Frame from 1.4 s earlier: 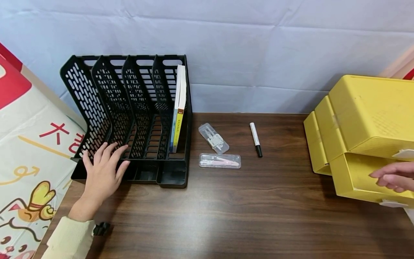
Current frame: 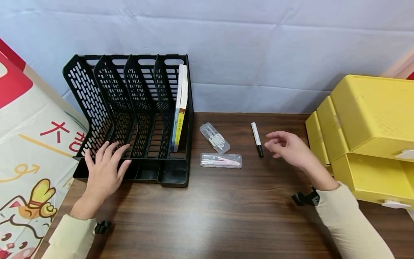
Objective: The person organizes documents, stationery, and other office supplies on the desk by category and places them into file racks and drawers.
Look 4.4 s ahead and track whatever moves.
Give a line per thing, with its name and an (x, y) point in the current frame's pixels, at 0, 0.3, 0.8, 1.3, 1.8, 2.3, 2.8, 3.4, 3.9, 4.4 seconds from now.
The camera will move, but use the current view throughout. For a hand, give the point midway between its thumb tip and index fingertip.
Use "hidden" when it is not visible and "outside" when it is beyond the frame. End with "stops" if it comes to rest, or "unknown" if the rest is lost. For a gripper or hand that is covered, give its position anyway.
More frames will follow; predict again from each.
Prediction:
white marker with black cap: (257, 140) (257, 140) (257, 138) (257, 139) (254, 140) (253, 137) (253, 139) (268, 145) (308, 154) (351, 164)
right hand: (270, 141) (262, 139) (259, 138) (260, 139) (261, 143) (261, 140) (262, 142) (278, 149) (318, 158) (364, 165)

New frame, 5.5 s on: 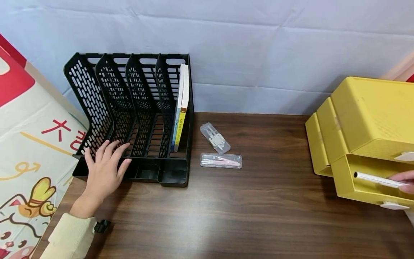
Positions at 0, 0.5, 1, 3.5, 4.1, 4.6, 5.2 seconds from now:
white marker with black cap: hidden (377, 183) (373, 188) (376, 191) stops

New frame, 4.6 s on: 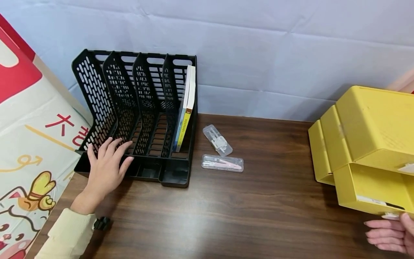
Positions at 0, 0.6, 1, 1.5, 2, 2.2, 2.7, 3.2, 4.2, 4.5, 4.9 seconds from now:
yellow drawer with white handle: (379, 191) (380, 191) (380, 190) (380, 185) (376, 178) (375, 176) stops
right hand: (387, 214) (389, 212) (392, 210) (392, 200) (385, 187) (382, 184) (380, 178) (380, 179) (363, 188) stops

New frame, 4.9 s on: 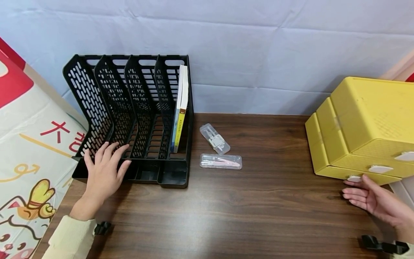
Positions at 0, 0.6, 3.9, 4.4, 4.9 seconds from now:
yellow drawer with white handle: (356, 175) (356, 177) (363, 197) stops

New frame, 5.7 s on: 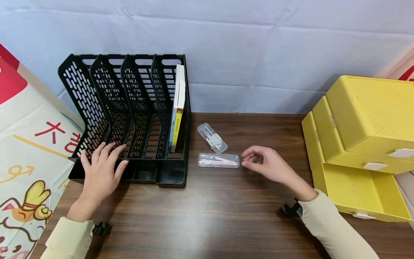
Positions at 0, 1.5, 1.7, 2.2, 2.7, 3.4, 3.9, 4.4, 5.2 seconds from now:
clear case with pink compass: (219, 160) (219, 160) (220, 160) (221, 164) (234, 164) (264, 165) (300, 180) (325, 182) (352, 192)
right hand: (247, 161) (232, 161) (233, 160) (234, 163) (249, 163) (280, 165) (316, 177) (342, 181) (371, 192)

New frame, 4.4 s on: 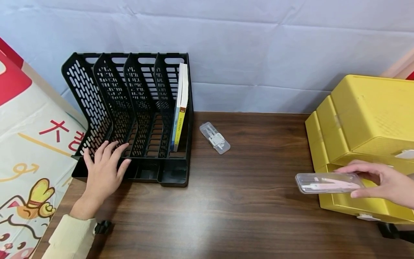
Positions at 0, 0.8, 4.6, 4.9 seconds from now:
clear case with pink compass: (329, 183) (357, 194) (355, 203) (355, 203)
right hand: (347, 182) (376, 194) (368, 189) (363, 185)

